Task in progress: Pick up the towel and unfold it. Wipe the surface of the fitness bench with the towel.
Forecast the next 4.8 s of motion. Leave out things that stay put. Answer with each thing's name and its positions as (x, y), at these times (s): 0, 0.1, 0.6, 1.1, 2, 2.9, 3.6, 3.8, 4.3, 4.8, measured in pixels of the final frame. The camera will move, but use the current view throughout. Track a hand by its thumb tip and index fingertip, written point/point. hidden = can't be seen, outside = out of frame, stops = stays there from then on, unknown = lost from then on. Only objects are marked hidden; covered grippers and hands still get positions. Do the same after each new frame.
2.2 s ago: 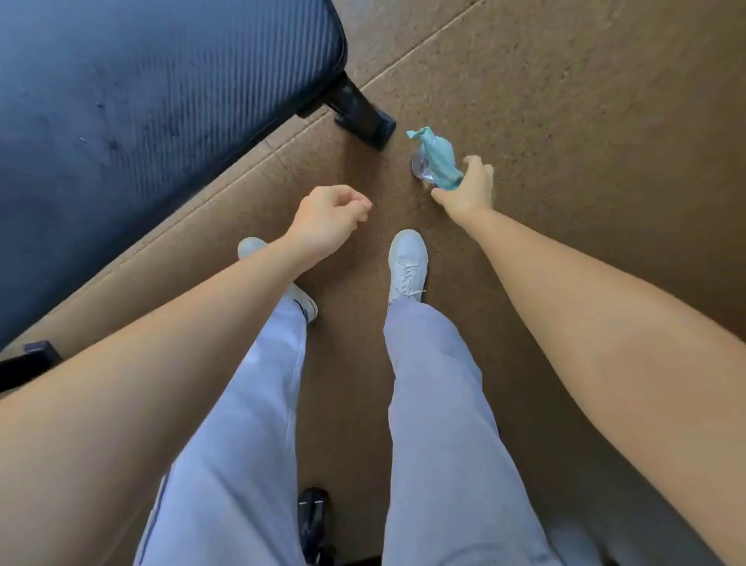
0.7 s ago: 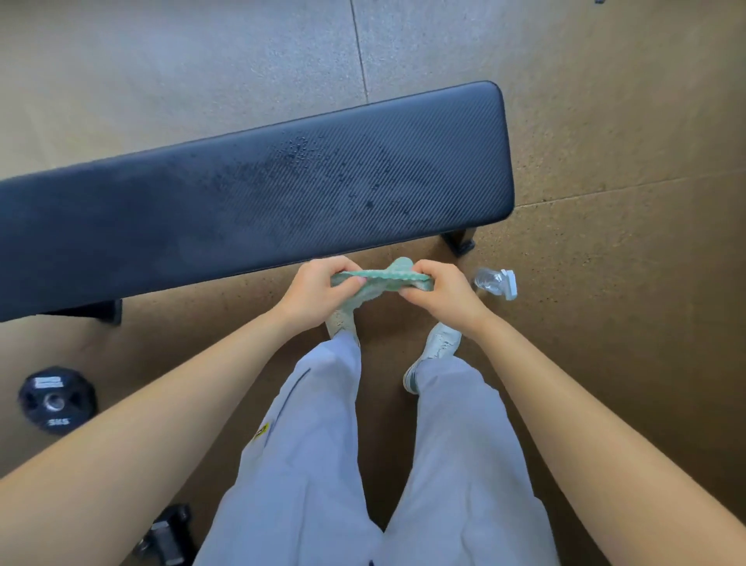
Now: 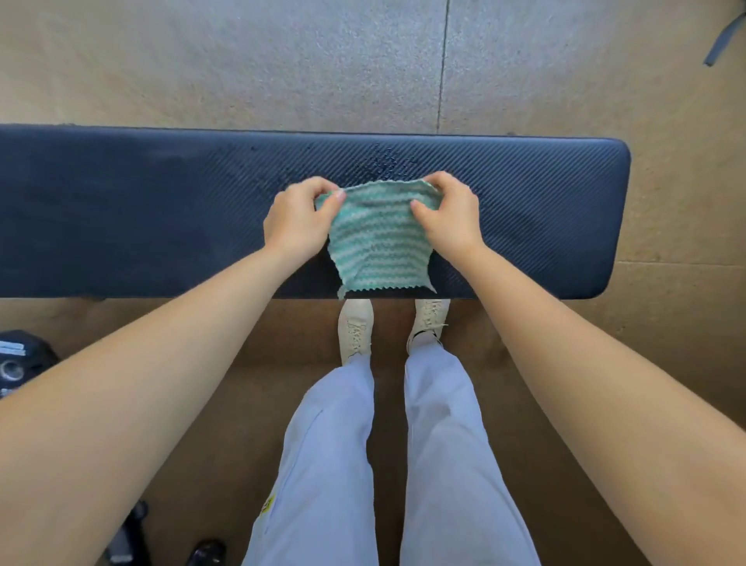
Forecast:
green and white zigzag towel: (380, 236) (379, 227) (374, 203) (394, 193) (495, 167) (591, 179) (513, 265) (427, 276) (316, 197) (306, 222)
left hand: (338, 189)/(339, 195) (316, 166)/(316, 154) (369, 213)/(359, 171) (393, 204)/(380, 160) (493, 165)/(486, 120) (591, 188)/(597, 147) (499, 294)/(499, 255) (415, 314)/(405, 274) (312, 208)/(281, 173) (303, 237)/(273, 199)
right hand: (416, 201)/(419, 189) (432, 180)/(438, 152) (380, 211)/(386, 171) (404, 200)/(411, 161) (508, 163)/(523, 125) (601, 189)/(625, 159) (512, 293)/(536, 258) (434, 309)/(446, 271) (324, 201)/(328, 162) (312, 231)/(315, 189)

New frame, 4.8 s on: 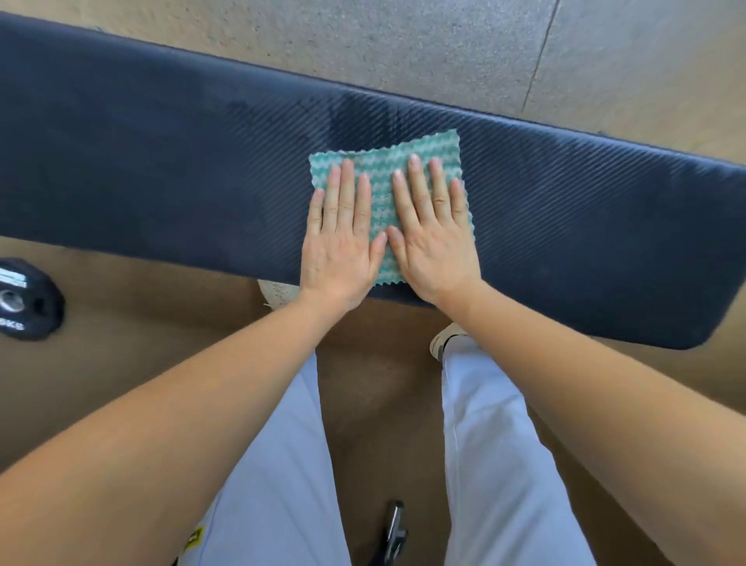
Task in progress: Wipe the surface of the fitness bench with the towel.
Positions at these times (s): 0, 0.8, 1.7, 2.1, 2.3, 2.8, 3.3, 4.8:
green and white zigzag towel: (387, 210) (247, 110) (211, 222) (85, 87) (86, 91) (163, 229) (104, 186) outside
left hand: (380, 227)/(352, 175) (237, 104)/(181, 59) (215, 242)/(180, 208) (62, 75)/outside (79, 70)/(46, 1) (179, 253)/(133, 211) (102, 188)/(48, 148) outside
right hand: (393, 223)/(405, 171) (258, 109)/(249, 55) (246, 252)/(231, 213) (82, 66)/(55, 9) (90, 64)/(84, 4) (187, 251)/(171, 201) (119, 202)/(109, 152) outside

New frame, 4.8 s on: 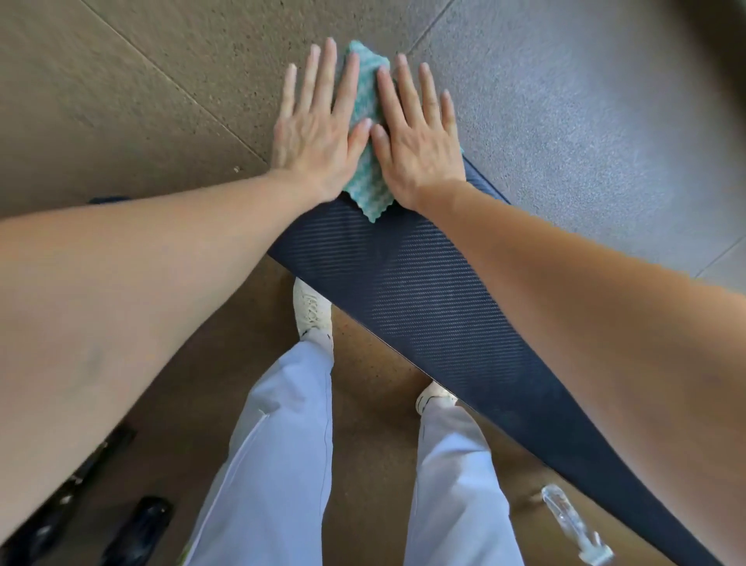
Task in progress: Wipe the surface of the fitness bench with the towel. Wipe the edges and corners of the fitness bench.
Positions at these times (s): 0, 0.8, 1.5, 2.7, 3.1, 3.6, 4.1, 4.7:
green and white zigzag towel: (368, 131) (301, 220) (309, 173) (372, 112) (404, 152) (403, 150) (460, 204) (582, 319)
left hand: (363, 115)/(344, 52) (294, 239)/(257, 198) (267, 190)/(277, 185) (364, 106)/(368, 60) (423, 124)/(418, 114) (405, 95)/(403, 92) (470, 181)/(458, 159) (598, 301)/(567, 281)
right hand: (381, 122)/(393, 72) (307, 244)/(296, 200) (266, 161)/(305, 169) (372, 111)/(396, 76) (423, 138)/(446, 155) (398, 124)/(421, 104) (453, 189)/(478, 192) (590, 308)/(603, 317)

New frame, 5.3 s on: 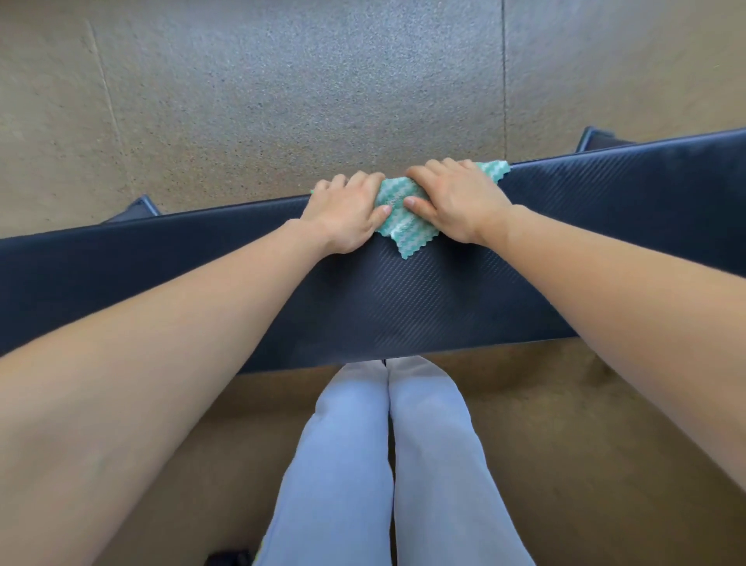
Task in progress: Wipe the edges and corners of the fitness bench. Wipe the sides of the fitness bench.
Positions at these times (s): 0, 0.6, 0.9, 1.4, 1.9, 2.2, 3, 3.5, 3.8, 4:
green and white zigzag towel: (406, 210) (565, 185) (677, 170) outside outside outside (740, 286) (641, 303) (628, 301) (650, 304)
left hand: (387, 206)/(379, 180) (561, 172)/(536, 155) (677, 157)/(646, 141) outside outside outside (661, 346)/(723, 320) (556, 337)/(582, 305) (598, 357)/(595, 357) (627, 336)/(615, 341)
right hand: (407, 197)/(414, 176) (582, 172)/(589, 154) (702, 159)/(705, 129) outside outside outside (737, 288)/(722, 295) (673, 315)/(650, 315) (679, 316)/(656, 315) (701, 316)/(676, 314)

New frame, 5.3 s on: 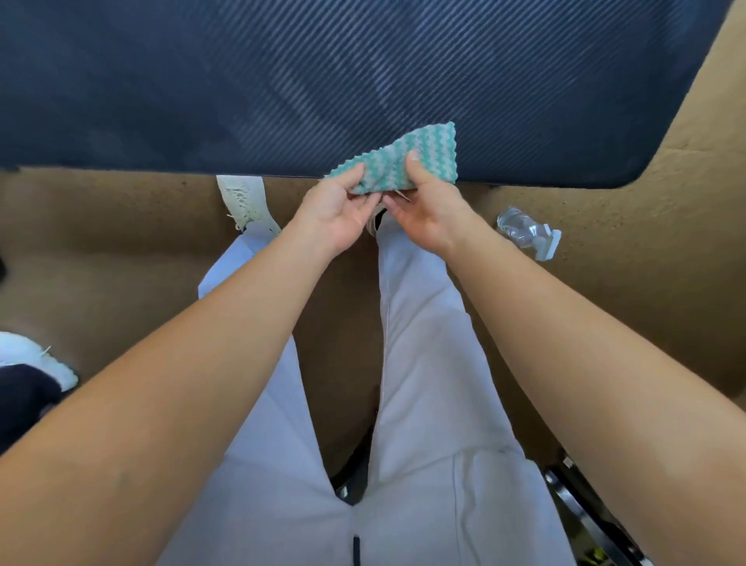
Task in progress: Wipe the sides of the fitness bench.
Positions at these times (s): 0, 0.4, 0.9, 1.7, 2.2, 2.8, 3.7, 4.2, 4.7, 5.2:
green and white zigzag towel: (396, 162) (266, 152) (169, 142) (383, 165) (257, 158) outside outside outside outside outside
left hand: (364, 172)/(368, 168) (215, 150)/(237, 164) (132, 131)/(178, 155) (360, 146)/(377, 165) (170, 158)/(201, 170) outside outside outside outside outside
right hand: (409, 157)/(400, 163) (280, 146)/(278, 159) (192, 147)/(192, 165) (429, 178)/(419, 184) (246, 150)/(253, 168) outside/(23, 164) outside outside outside outside

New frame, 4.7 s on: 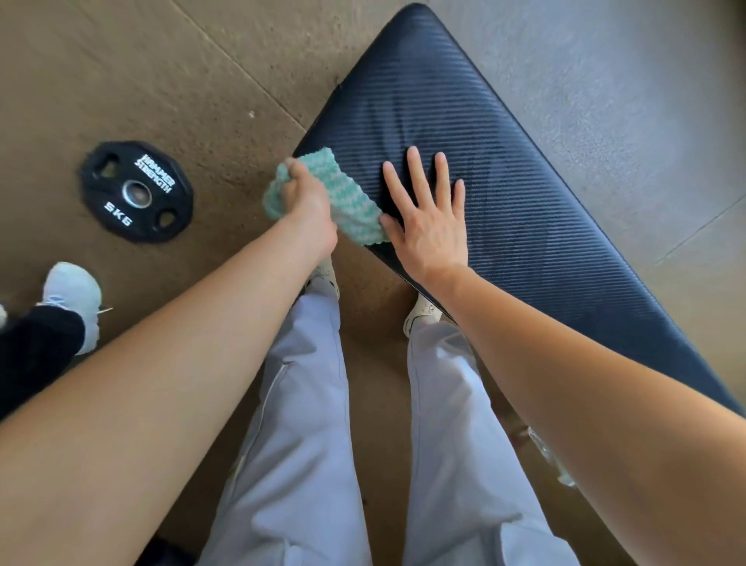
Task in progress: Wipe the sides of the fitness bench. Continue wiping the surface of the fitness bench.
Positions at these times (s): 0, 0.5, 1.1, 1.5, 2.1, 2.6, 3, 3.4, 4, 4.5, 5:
green and white zigzag towel: (332, 196) (341, 139) (350, 138) (411, 95) (423, 263) (419, 248) (400, 208) (385, 164) (424, 93) (408, 235) (487, 152)
left hand: (295, 159)/(310, 172) (333, 68)/(338, 118) (357, 146)/(309, 99) (426, 132)/(441, 76) (424, 238)/(405, 245) (464, 227)/(424, 211) (368, 176)/(375, 179) (335, 151)/(356, 132) (406, 114)/(403, 40) (385, 276)/(391, 225) (486, 150)/(501, 95)
right hand: (388, 214)/(397, 166) (387, 213)/(395, 169) (425, 193)/(450, 144) (459, 182)/(481, 144) (480, 244)/(484, 208) (451, 224)/(456, 210) (453, 196)/(444, 181) (400, 181)/(389, 154) (425, 104)/(457, 53) (394, 283)/(426, 252) (501, 154)/(536, 124)

